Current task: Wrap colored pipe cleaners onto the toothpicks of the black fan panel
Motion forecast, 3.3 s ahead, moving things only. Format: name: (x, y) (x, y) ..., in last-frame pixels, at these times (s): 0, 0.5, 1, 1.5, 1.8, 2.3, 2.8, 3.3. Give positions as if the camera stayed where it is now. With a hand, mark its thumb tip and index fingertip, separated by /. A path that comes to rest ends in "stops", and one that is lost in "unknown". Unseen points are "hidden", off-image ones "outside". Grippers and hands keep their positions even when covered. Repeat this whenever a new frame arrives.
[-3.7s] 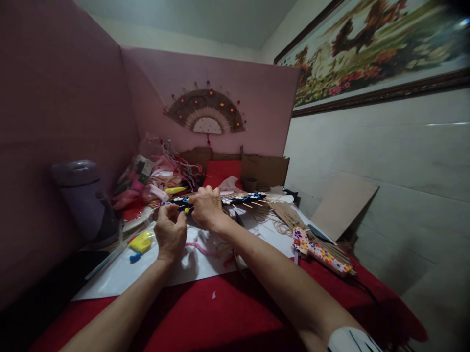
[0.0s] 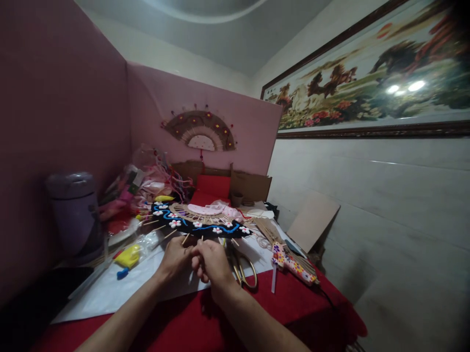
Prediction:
thin red string: hidden hidden hidden hidden (267, 220) (292, 184) (246, 148) (79, 164)
left hand: (201, 244)/(197, 255) (201, 243)/(204, 246) (209, 240)/(209, 243) (241, 238)/(249, 230) (239, 244)/(249, 237) (240, 254)/(252, 248) (249, 265)/(254, 263) (245, 273)/(244, 271)
right hand: (196, 236)/(193, 252) (207, 263)/(204, 283) (270, 241)/(267, 247) (256, 234)/(255, 227) (268, 220)/(266, 222) (300, 170)/(295, 172) (244, 137)/(245, 140) (62, 145)/(62, 148)

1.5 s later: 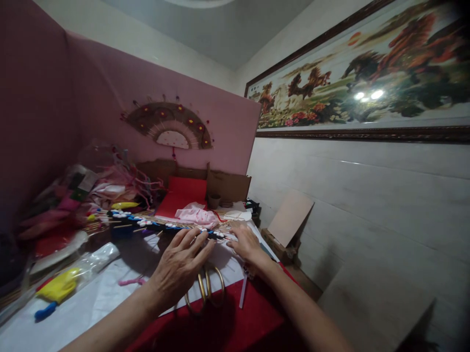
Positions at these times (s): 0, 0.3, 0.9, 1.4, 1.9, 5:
thin red string: hidden (242, 226) (265, 188) (210, 151) outside hidden
left hand: (205, 254)/(216, 243) (202, 262)/(215, 253) (202, 273)/(217, 266) (212, 287)/(219, 283) (210, 294)/(209, 291) (222, 290)/(230, 304)
right hand: (229, 242)/(228, 234) (242, 226)/(240, 229) (273, 174)/(268, 176) (208, 137)/(209, 141) outside (195, 283)/(183, 280)

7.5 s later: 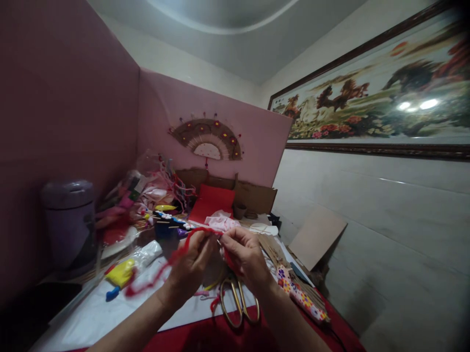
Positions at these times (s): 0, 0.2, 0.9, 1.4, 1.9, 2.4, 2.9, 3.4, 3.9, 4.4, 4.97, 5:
long red pipe cleaner: (192, 235) (197, 243) (203, 225) (228, 250) (237, 263) (228, 311) (229, 310) (226, 312) (227, 310) (226, 313) (223, 308) (223, 308)
left hand: (216, 239)/(216, 247) (212, 245)/(214, 255) (219, 244)/(215, 260) (226, 263)/(224, 269) (206, 255)/(207, 254) (205, 253)/(210, 259) (206, 256)/(209, 263) (208, 256)/(211, 260) (214, 252)/(214, 260) (205, 254)/(208, 262) (211, 249)/(210, 254) (212, 249)/(211, 254)
right hand: (223, 236)/(226, 247) (220, 242)/(223, 250) (226, 247)/(227, 256) (236, 243)/(236, 250) (225, 256)/(221, 242) (208, 256)/(210, 266) (216, 250)/(214, 265) (213, 253)/(213, 269) (213, 253)/(214, 270) (211, 256)/(213, 268) stops

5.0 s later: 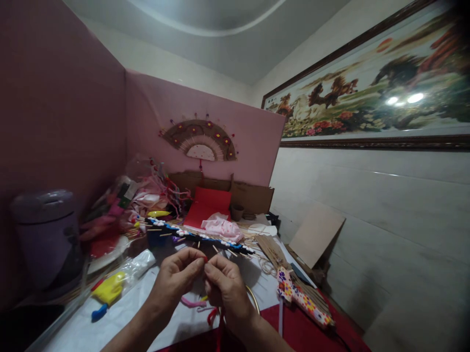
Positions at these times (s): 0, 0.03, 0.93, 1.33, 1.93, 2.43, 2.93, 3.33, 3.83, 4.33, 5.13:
long red pipe cleaner: (220, 325) (220, 325) (223, 325) (222, 324) (224, 329) (224, 328) (222, 335) (223, 329) (224, 330) (220, 330) (221, 341)
left hand: (206, 258)/(206, 263) (206, 258)/(206, 263) (206, 265)/(206, 275) (208, 264)/(204, 272) (205, 273)/(200, 283) (207, 264)/(200, 276) (212, 261)/(210, 269) (206, 272)/(205, 276) (205, 269)/(204, 278) (205, 265)/(205, 274) (198, 277)/(197, 291)
right hand: (206, 262)/(210, 276) (206, 263)/(210, 276) (208, 263)/(212, 275) (209, 265)/(212, 277) (208, 271)/(212, 282) (206, 270)/(210, 282) (208, 270)/(211, 283) (208, 270)/(210, 282) (207, 264)/(212, 279) (209, 263)/(212, 274) (198, 270)/(201, 284)

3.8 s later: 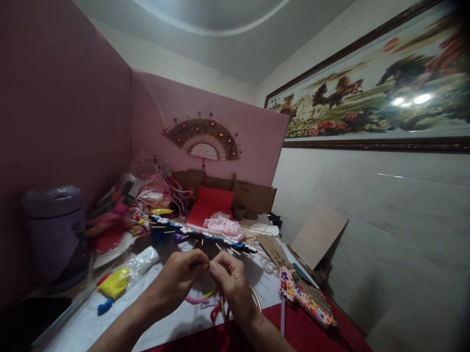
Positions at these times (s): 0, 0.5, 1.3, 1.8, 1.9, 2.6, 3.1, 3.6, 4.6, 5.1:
long red pipe cleaner: (227, 326) (223, 326) (224, 337) (222, 336) (222, 335) (220, 336) (221, 338) (224, 338) (213, 339) (220, 332)
left hand: (208, 265)/(207, 274) (208, 262)/(209, 271) (201, 274)/(200, 287) (201, 276)/(201, 290) (202, 273)/(201, 290) (203, 276)/(201, 292) (203, 272)/(198, 292) (204, 275)/(204, 289) (203, 270)/(202, 286) (204, 270)/(207, 272)
right hand: (210, 261)/(215, 276) (212, 260)/(215, 271) (201, 267)/(204, 281) (202, 267)/(205, 281) (202, 267)/(205, 281) (202, 268)/(207, 282) (204, 269)/(207, 281) (207, 266)/(210, 277) (203, 273)/(205, 288) (209, 271)/(210, 283)

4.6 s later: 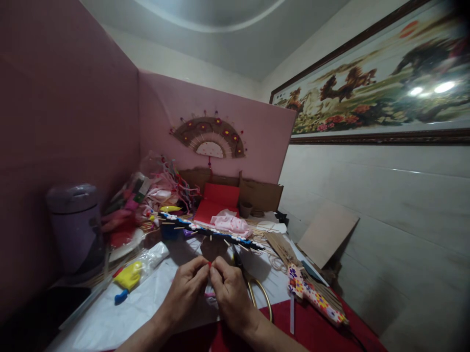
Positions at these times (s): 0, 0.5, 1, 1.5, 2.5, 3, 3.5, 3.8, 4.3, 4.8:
long red pipe cleaner: (223, 330) (230, 323) (234, 326) (234, 327) (211, 260) (224, 325) (205, 269) (220, 312) (218, 311) (219, 316)
left hand: (212, 264)/(211, 279) (213, 264)/(216, 266) (213, 262)/(216, 265) (214, 265)/(214, 265) (208, 260)/(209, 265) (209, 266)/(213, 270) (204, 267)/(205, 274) (208, 263)/(205, 268) stops
right hand: (212, 267)/(214, 281) (218, 265)/(219, 277) (217, 267)/(219, 274) (214, 265)/(215, 275) (211, 261)/(214, 270) (213, 262)/(214, 275) (206, 267)/(208, 283) (204, 266)/(205, 284) (205, 264)/(207, 282) (206, 264)/(212, 283)

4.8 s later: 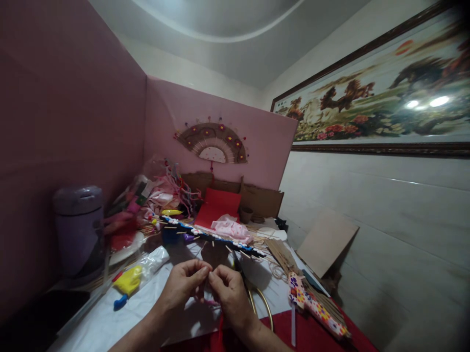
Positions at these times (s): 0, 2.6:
long red pipe cleaner: (221, 325) (217, 287)
right hand: (208, 271)/(214, 290) (222, 277)/(219, 293)

